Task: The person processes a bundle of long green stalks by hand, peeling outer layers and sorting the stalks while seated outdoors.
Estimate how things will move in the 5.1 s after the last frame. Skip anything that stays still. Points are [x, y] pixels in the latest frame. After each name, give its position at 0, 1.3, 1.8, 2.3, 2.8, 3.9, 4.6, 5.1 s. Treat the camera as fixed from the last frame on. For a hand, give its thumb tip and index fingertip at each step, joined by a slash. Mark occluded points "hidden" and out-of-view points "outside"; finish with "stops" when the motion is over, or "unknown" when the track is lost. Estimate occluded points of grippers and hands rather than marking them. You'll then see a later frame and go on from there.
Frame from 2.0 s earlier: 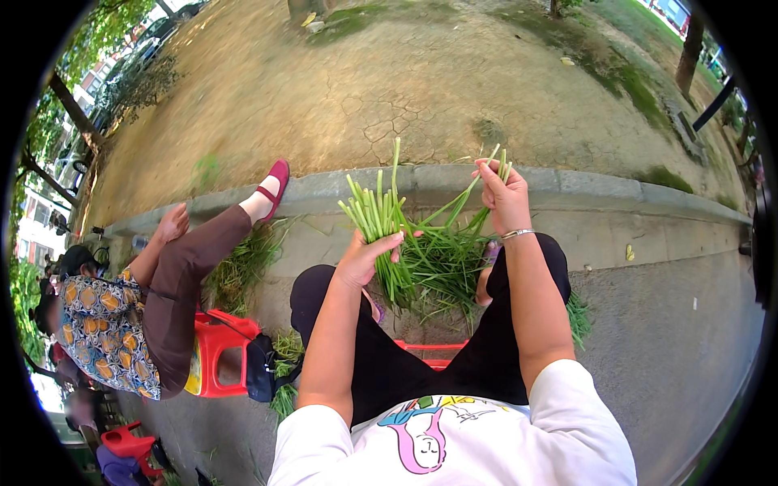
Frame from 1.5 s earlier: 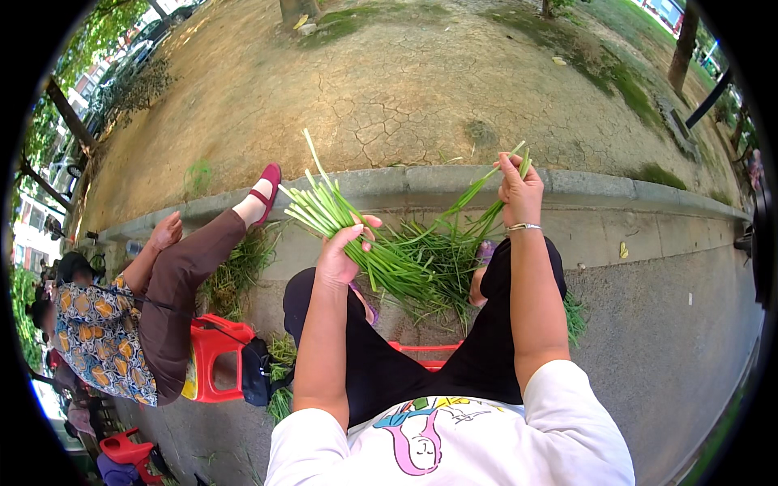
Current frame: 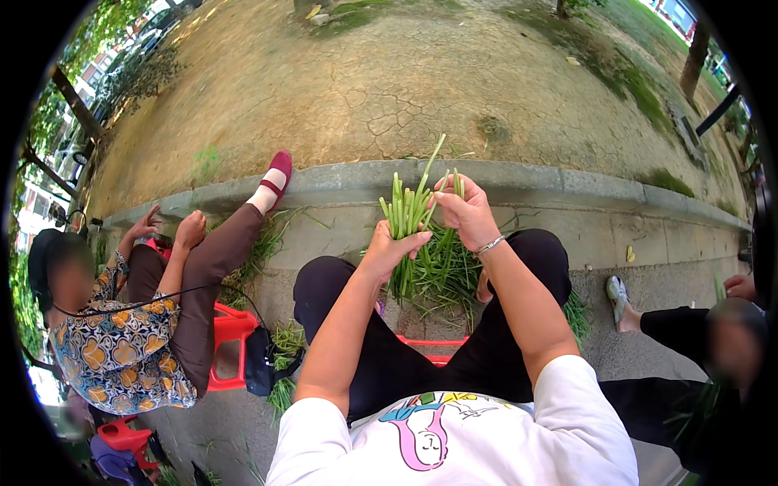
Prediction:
large bundle of green stalks: [404, 233] [407, 244] [404, 240] [397, 231] [366, 237] [406, 246] [404, 241] [402, 236]
small bunch of green stalks: [459, 209] [460, 232] [462, 230] [481, 212] [514, 203] [462, 223] stops
left hand: [429, 236]/[423, 225] [430, 242]/[425, 239] [428, 237]/[423, 235] [419, 223]/[413, 224] [384, 215]/[380, 222] [427, 238]/[422, 232] [428, 232]/[424, 229] [427, 230]/[423, 228]
right hand: [441, 194]/[439, 189] [430, 229]/[434, 228] [436, 232]/[437, 230] [465, 200]/[462, 201] [508, 175]/[506, 173] [431, 212]/[430, 211] stops

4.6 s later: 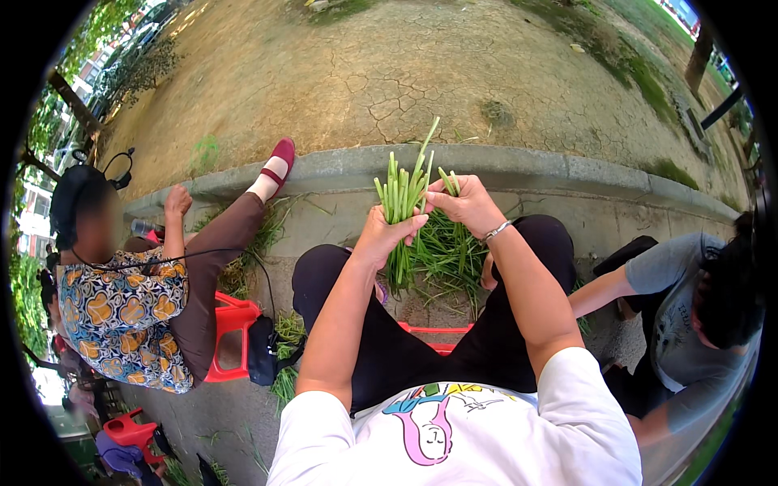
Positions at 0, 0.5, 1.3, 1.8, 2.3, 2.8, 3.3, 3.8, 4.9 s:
small bunch of green stalks: [458, 203] [459, 201] [459, 209] [464, 206] [468, 205] [473, 201] [476, 198] [454, 201] [447, 202]
left hand: [423, 217]/[419, 214] [421, 215]/[417, 212] [421, 226]/[416, 221] [421, 227]/[416, 222] [422, 232]/[417, 227] [422, 235]/[417, 227] [423, 235]/[417, 228] [422, 214]/[419, 208] [419, 218]/[414, 213]
right hand: [429, 194]/[426, 196] [428, 198]/[426, 200] [428, 200]/[426, 200] [437, 195]/[428, 200] [439, 193]/[432, 195] [445, 190]/[436, 195] [446, 186]/[444, 188] [421, 199]/[427, 205] [419, 206]/[425, 209]

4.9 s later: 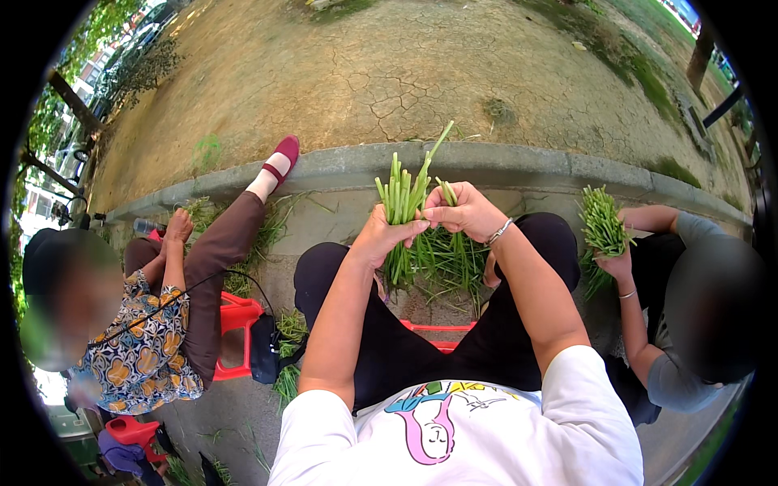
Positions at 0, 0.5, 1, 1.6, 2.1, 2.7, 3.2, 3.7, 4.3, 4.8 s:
small bunch of green stalks: [456, 209] [459, 212] [459, 214] [470, 204] [480, 191] [486, 205] [474, 200] [499, 183] [472, 200] [493, 188]
left hand: [427, 225]/[421, 220] [427, 227]/[422, 222] [427, 229]/[419, 224] [421, 224]/[413, 220] [421, 226]/[413, 222] [408, 218]/[402, 218] [419, 233]/[415, 229] stops
right hand: [427, 214]/[433, 215] [428, 216]/[430, 217] [435, 217]/[434, 219] [440, 198]/[436, 193] [460, 171]/[458, 181] [458, 200]/[467, 205] [442, 191]/[445, 187] [473, 168]/[475, 170] [445, 183]/[443, 183] [466, 163]/[464, 167]

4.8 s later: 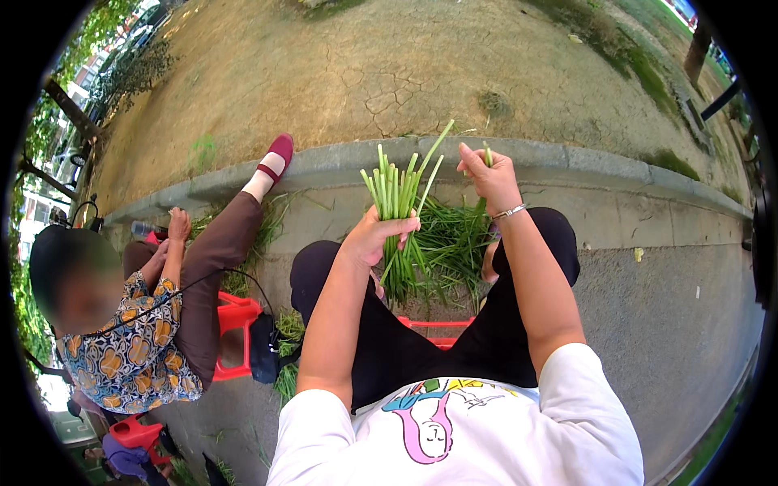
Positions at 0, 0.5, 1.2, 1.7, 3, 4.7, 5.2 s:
large bundle of green stalks: [396, 226] [396, 225] [405, 215] [413, 210] [409, 212] stops
small bunch of green stalks: [490, 176] [479, 188] [473, 181] [477, 173] [482, 175] stops
left hand: [417, 222]/[415, 217] [416, 219]/[414, 214] [431, 215]/[424, 212] [437, 205]/[434, 203] [426, 206]/[426, 203] [429, 207]/[426, 205] [430, 214]/[427, 208]
right hand: [461, 151]/[460, 155] [450, 188]/[459, 189] [452, 156]/[443, 165] [457, 155]/[449, 161] [456, 160]/[449, 161] [455, 167]/[451, 166] [460, 162]/[457, 163]

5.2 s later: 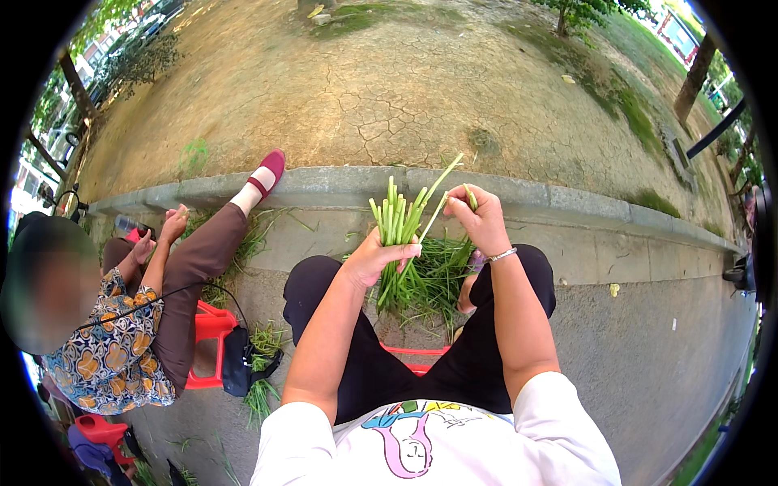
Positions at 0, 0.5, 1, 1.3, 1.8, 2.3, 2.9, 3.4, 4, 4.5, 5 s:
large bundle of green stalks: [395, 249] [388, 242] [390, 242] [390, 243] [385, 235] [380, 234] [377, 237] [376, 236] [380, 247] [385, 253] [391, 264]
small bunch of green stalks: [475, 214] [476, 213] [481, 209] [478, 212] [476, 223] [474, 237] [469, 240] [467, 239] [480, 234] [485, 237] [472, 242]
left hand: [419, 249]/[416, 243] [412, 240]/[407, 236] [414, 242]/[409, 239] [414, 245]/[409, 238] [410, 238]/[404, 238] [406, 233]/[400, 233] [404, 237]/[398, 236] [400, 237]/[394, 237] [407, 247]/[401, 242] [411, 255]/[407, 251] [418, 264]/[413, 257]
right hand: [451, 200]/[448, 201] [460, 205]/[465, 199] [455, 197]/[459, 192] [449, 203]/[448, 205] [451, 222]/[454, 225] [448, 241]/[452, 246] [445, 247]/[453, 252] [439, 240]/[448, 246] [460, 226]/[444, 205] [458, 228]/[452, 226] [443, 238]/[438, 238]

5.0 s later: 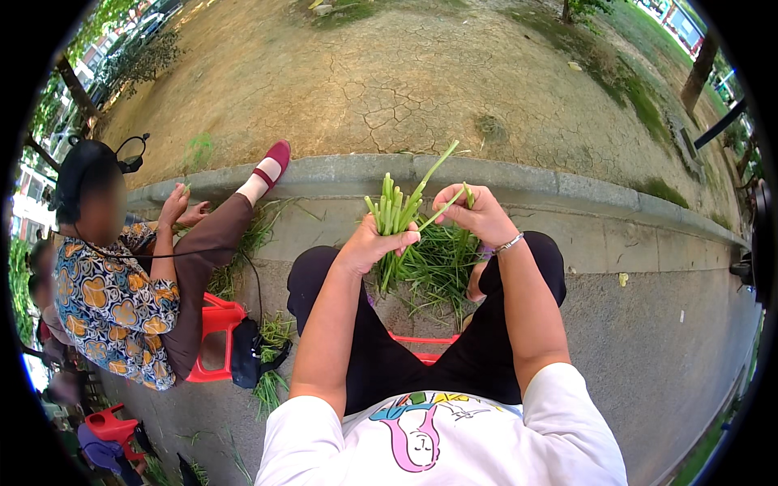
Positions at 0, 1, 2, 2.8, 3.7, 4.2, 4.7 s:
large bundle of green stalks: [390, 236] [390, 229] [401, 217] [420, 232] [414, 233] stops
small bunch of green stalks: [473, 213] [489, 195] [478, 198] [469, 198] [484, 194] [454, 220] [476, 199]
left hand: [418, 236]/[413, 229] [407, 217]/[407, 214] [419, 213]/[417, 212] [440, 228]/[434, 222] [430, 228]/[433, 220] [430, 237]/[433, 211] [429, 227]/[428, 224]
right hand: [443, 209]/[438, 209] [468, 185]/[469, 182] [445, 187]/[456, 198] [449, 173]/[441, 187] [471, 165]/[466, 184] [427, 223]/[427, 221] [454, 181]/[448, 180]

